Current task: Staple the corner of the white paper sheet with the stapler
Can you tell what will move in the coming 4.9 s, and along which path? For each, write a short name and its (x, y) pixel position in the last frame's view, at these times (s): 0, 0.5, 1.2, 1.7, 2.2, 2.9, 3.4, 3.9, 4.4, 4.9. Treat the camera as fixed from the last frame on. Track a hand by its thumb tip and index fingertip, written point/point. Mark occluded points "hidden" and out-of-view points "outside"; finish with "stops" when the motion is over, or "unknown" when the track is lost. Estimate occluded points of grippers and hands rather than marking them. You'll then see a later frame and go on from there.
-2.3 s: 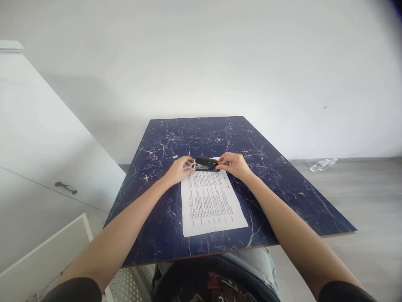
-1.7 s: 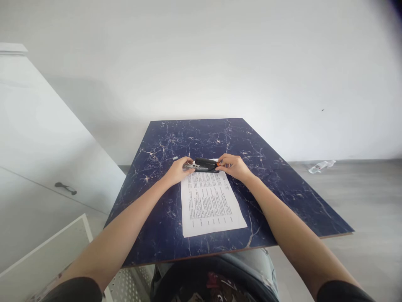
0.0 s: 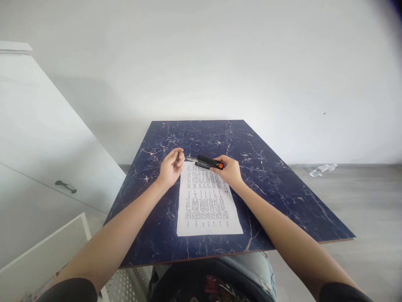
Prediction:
left hand: (179, 152)/(183, 151) (198, 168)/(206, 162) (175, 154)/(175, 153) (177, 160)/(179, 160) (184, 158)/(182, 157) (188, 164)/(190, 164) (187, 164)/(190, 161) (186, 165)/(189, 162) (179, 162)/(181, 159) (187, 163)/(188, 160)
right hand: (212, 168)/(214, 163) (211, 168)/(212, 157) (238, 150)/(239, 151) (245, 156)/(244, 154) (244, 154)/(240, 152) (238, 157)/(235, 154) (237, 159)/(233, 156) (236, 159)/(232, 156) (218, 170)/(216, 162) (216, 174)/(213, 160)

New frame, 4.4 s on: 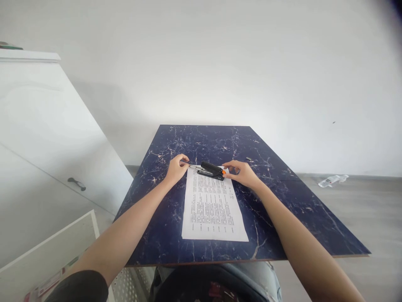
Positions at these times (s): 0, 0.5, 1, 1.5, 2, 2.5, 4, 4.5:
black stapler with orange button: (212, 171) (212, 171) (212, 170) (212, 170) (216, 169) (238, 167) (277, 180) (277, 180)
white printed paper sheets: (212, 202) (212, 202) (212, 202) (212, 202) (217, 202) (217, 202) (279, 201) (279, 201)
left hand: (186, 165)/(188, 162) (195, 167)/(195, 164) (201, 169)/(201, 161) (199, 169)/(198, 162) (196, 170)/(202, 165) (200, 174)/(204, 172) (194, 158)/(190, 170) (197, 162)/(184, 171)
right hand: (225, 174)/(223, 167) (222, 179)/(219, 164) (221, 179)/(219, 164) (217, 178)/(216, 163) (221, 171)/(218, 163) (239, 169)/(237, 161) (241, 171)/(241, 178) (190, 183)/(192, 186)

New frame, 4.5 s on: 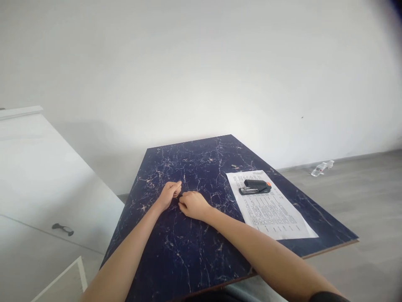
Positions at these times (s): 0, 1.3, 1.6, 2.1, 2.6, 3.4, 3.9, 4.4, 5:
black stapler with orange button: (255, 187) (255, 187) (255, 187) (255, 187) (255, 187) (183, 203) (171, 203) stops
white printed paper sheets: (266, 204) (266, 204) (266, 204) (266, 204) (266, 204) (188, 223) (173, 225) stops
left hand: (182, 182)/(172, 193) (184, 183)/(173, 193) (183, 183)/(172, 192) (184, 182)/(174, 191) (187, 186)/(176, 192) (123, 180)/(119, 191) (119, 182)/(116, 193) (121, 181)/(119, 193) (122, 181)/(120, 193)
right hand: (180, 204)/(183, 207) (179, 205)/(181, 207) (179, 205)/(181, 206) (180, 207)/(183, 207) (254, 168)/(247, 172) (189, 209)/(185, 199) (206, 177)/(204, 171) (234, 169)/(229, 167) (176, 180)/(169, 178)

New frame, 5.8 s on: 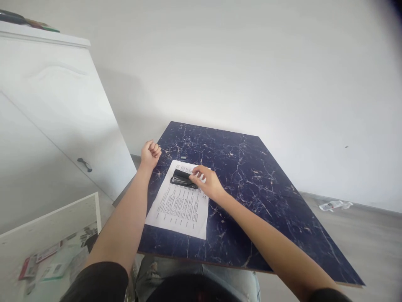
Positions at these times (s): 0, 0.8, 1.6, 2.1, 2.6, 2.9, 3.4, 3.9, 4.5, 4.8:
black stapler with orange button: (184, 180) (211, 181) (235, 173) (246, 179) (247, 179) (248, 178) (241, 181) (245, 183) (245, 186) (241, 186)
white printed paper sheets: (182, 199) (210, 199) (216, 201) (216, 197) (220, 196) (218, 202) (216, 206) (211, 208) (212, 212) (212, 212)
left hand: (154, 142)/(147, 151) (168, 143)/(160, 153) (206, 174)/(209, 167) (203, 171)/(211, 168) (206, 169)/(209, 165) (208, 172)/(211, 170) (226, 195)/(234, 188) (222, 197)/(233, 191) stops
right hand: (192, 176)/(193, 174) (215, 185)/(212, 178) (238, 176)/(234, 165) (247, 179)/(241, 171) (247, 180)/(240, 172) (246, 180)/(240, 173) (240, 183)/(234, 176) (242, 186)/(236, 180) (244, 174)/(239, 174) (243, 172)/(239, 178)

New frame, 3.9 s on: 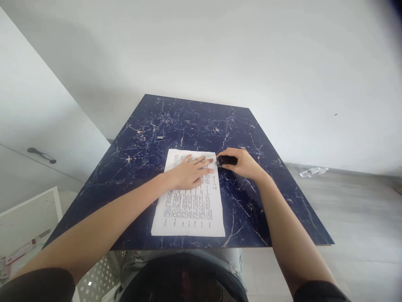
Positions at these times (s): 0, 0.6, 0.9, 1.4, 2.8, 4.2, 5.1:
black stapler with orange button: (228, 161) (227, 163) (223, 163) (223, 163) (219, 163) (226, 164) (228, 163)
right hand: (224, 165)/(217, 158) (226, 150)/(221, 151) (226, 149)/(222, 156) (227, 151)/(224, 159) (223, 153)/(222, 161) (231, 152)/(235, 164) (232, 150)/(238, 163)

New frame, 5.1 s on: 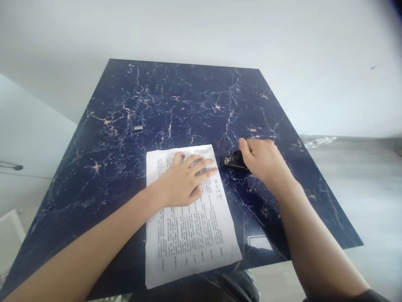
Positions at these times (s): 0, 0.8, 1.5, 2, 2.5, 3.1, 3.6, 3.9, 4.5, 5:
black stapler with orange button: (236, 160) (252, 165) (252, 165) (252, 165) (252, 165) (248, 164) (236, 157) (203, 196) (197, 190) (200, 187)
white printed paper sheets: (188, 213) (188, 213) (187, 211) (186, 210) (187, 211) (187, 211) (189, 211) (192, 210) (199, 212) (202, 208)
left hand: (201, 185)/(218, 172) (195, 170)/(203, 165) (196, 171)/(202, 165) (196, 171)/(203, 165) (195, 170)/(203, 165) (195, 170)/(203, 164) (193, 171)/(204, 164) (181, 158)/(198, 154) (132, 132)/(134, 123) (138, 134)/(145, 128)

